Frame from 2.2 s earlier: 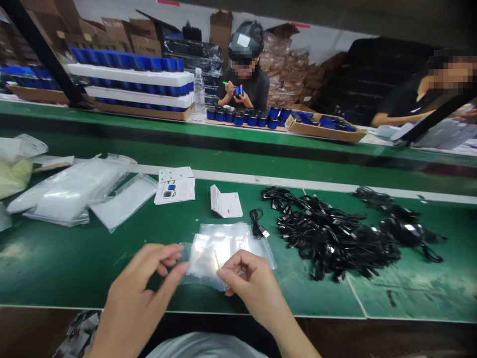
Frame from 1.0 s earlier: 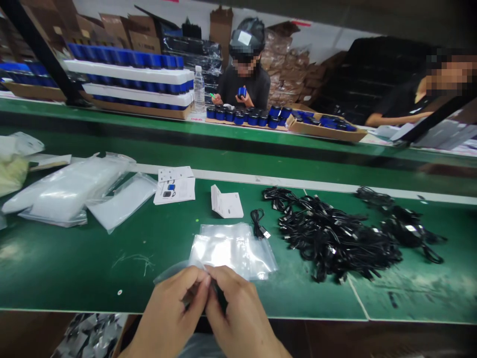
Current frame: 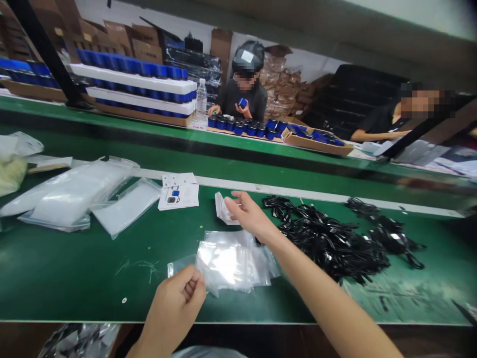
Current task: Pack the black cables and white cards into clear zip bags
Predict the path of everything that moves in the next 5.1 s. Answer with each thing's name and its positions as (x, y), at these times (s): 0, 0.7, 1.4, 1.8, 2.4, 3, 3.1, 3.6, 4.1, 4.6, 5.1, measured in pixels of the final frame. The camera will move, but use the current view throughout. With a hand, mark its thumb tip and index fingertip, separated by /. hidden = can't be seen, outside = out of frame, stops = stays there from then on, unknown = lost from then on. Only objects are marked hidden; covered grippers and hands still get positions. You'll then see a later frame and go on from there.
clear zip bag: (188, 272) (188, 271) (190, 271) (176, 249) (182, 240) (196, 256) (199, 252) (198, 269) (202, 252) (201, 252) (215, 261)
white folded instruction card: hidden (226, 213) (223, 211) (208, 279) (205, 278) (216, 273) (212, 270) (199, 270) (200, 250) (199, 249) (213, 257)
coiled black USB cable: (262, 231) (262, 231) (262, 231) (262, 231) (262, 231) (262, 231) (262, 231) (262, 231) (260, 224) (227, 274) (230, 285)
left hand: (202, 280)/(195, 301) (205, 278)/(195, 301) (205, 279)/(199, 298) (185, 253)/(188, 265) (177, 250)/(179, 262) (212, 280)/(211, 297) (211, 284)/(212, 294) (211, 297)/(216, 308) (219, 264)/(220, 279) (211, 269)/(216, 274) (216, 290)/(222, 296)
right hand: (226, 201)/(230, 196) (214, 203)/(223, 199) (221, 203)/(220, 203) (223, 278)/(223, 297) (199, 290)/(200, 307) (223, 283)/(216, 297) (222, 289)/(218, 308) (216, 279)/(213, 284) (266, 228)/(264, 229) (236, 280)/(219, 282) (239, 311)/(216, 286)

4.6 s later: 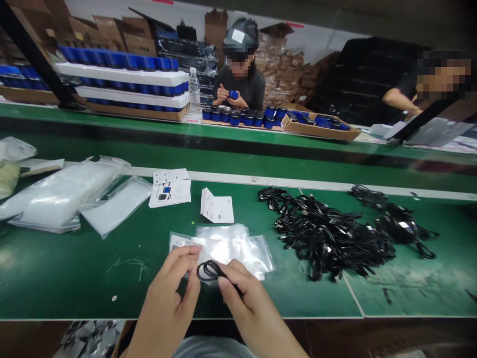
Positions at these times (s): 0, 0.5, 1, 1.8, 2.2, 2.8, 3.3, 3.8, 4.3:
clear zip bag: (186, 250) (201, 259) (196, 262) (204, 265) (205, 270) (207, 279) (201, 288) (211, 283) (206, 287)
white folded instruction card: (183, 247) (198, 254) (190, 255) (200, 260) (198, 263) (201, 274) (194, 293) (209, 291) (206, 296)
coiled black USB cable: (212, 271) (215, 283) (206, 272) (208, 274) (209, 280) (212, 280) (197, 289) (210, 291) (207, 296)
left hand: (195, 267)/(202, 271) (200, 288)/(207, 294) (205, 293)/(214, 298) (207, 297)/(217, 304) (208, 299)/(220, 306) (214, 308)/(219, 321) (207, 280)/(201, 285) (194, 272)/(199, 281) (206, 273)/(208, 274)
right hand: (220, 277)/(204, 280) (224, 309)/(198, 284) (219, 277)/(212, 280) (225, 286)/(218, 291) (225, 283)/(223, 296) (222, 281)/(212, 280) (222, 286)/(223, 273) (227, 274)/(228, 288) (217, 271)/(215, 273)

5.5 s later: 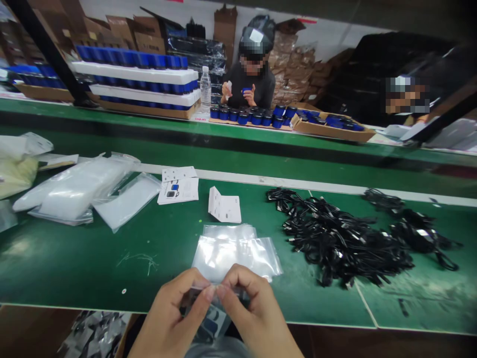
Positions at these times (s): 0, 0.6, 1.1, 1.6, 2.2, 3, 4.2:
clear zip bag: (207, 313) (185, 333) hidden hidden hidden hidden hidden
white folded instruction card: (209, 321) (184, 342) hidden hidden hidden hidden hidden
coiled black USB cable: (205, 316) (180, 340) hidden hidden hidden hidden hidden
stack of clear zip bags: (237, 253) (237, 253) (224, 259) (224, 257) (228, 260) (234, 248) (234, 248)
clear zip bag: hidden hidden hidden hidden hidden (221, 264) (216, 252)
left hand: (215, 285)/(210, 308) (187, 293)/(191, 311) unknown
right hand: (218, 284)/(225, 303) (209, 299)/(214, 306) (236, 262)/(242, 254) (241, 276)/(235, 249) (237, 279)/(244, 242) (239, 258)/(245, 265) (228, 272)/(220, 276)

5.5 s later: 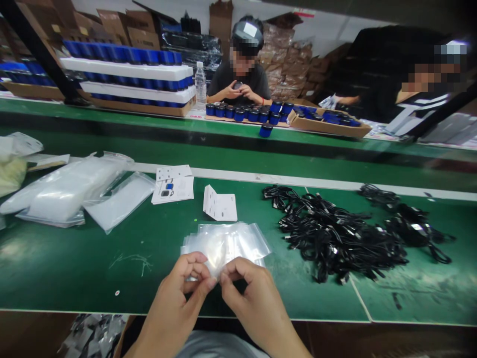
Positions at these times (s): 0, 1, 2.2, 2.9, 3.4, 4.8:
clear zip bag: (212, 254) (191, 266) (203, 252) (184, 246) (163, 231) (179, 236)
white folded instruction card: hidden hidden hidden (216, 200) (226, 210) (193, 285)
left hand: (209, 273)/(204, 263) (208, 279)/(210, 296) (190, 260)/(191, 274) (180, 274)/(178, 292) (166, 250)/(175, 254) (177, 268)/(185, 277)
right hand: (227, 279)/(219, 286) (217, 287)/(202, 271) (221, 261)/(216, 264) (206, 190)/(212, 191) (228, 204)/(229, 216) (219, 288)/(201, 271)

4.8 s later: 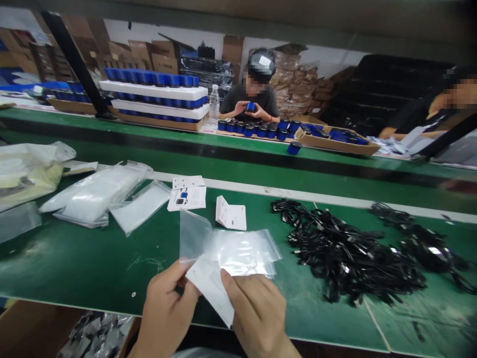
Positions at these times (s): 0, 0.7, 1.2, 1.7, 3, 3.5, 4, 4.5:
clear zip bag: (197, 242) (198, 261) (205, 257) (210, 254) (219, 259) (221, 271) (224, 300) (228, 296)
white folded instruction card: (212, 288) (202, 265) (206, 258) (209, 252) (216, 266) (215, 272) (220, 301) (222, 301)
coiled black USB cable: hidden hidden hidden (335, 256) (237, 285) (229, 278) (222, 301) (228, 301)
left hand: (195, 272)/(202, 282) (212, 293)/(216, 297) unknown
right hand: (235, 294)/(220, 275) (224, 282)/(221, 255) (251, 287)/(247, 274) (337, 248)/(328, 249) (237, 296)/(226, 290) (245, 277)/(245, 274) (241, 293)/(238, 299) (251, 278)/(251, 291)

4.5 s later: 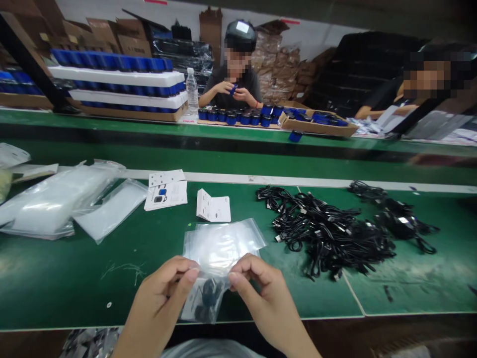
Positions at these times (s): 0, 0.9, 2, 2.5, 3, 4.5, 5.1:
stack of clear zip bags: (224, 247) (224, 247) (224, 247) (217, 256) (218, 254) (217, 244) (217, 244)
clear zip bag: (206, 295) (201, 286) (202, 312) hidden hidden hidden hidden
white folded instruction card: (200, 301) hidden (199, 320) hidden hidden hidden hidden
coiled black USB cable: (206, 300) (201, 305) (206, 318) hidden hidden hidden hidden
clear zip bag: hidden hidden hidden hidden (205, 266) (204, 292) (213, 275)
left hand: (200, 269)/(199, 279) (190, 268)/(196, 271) (205, 280)/(206, 294) unknown

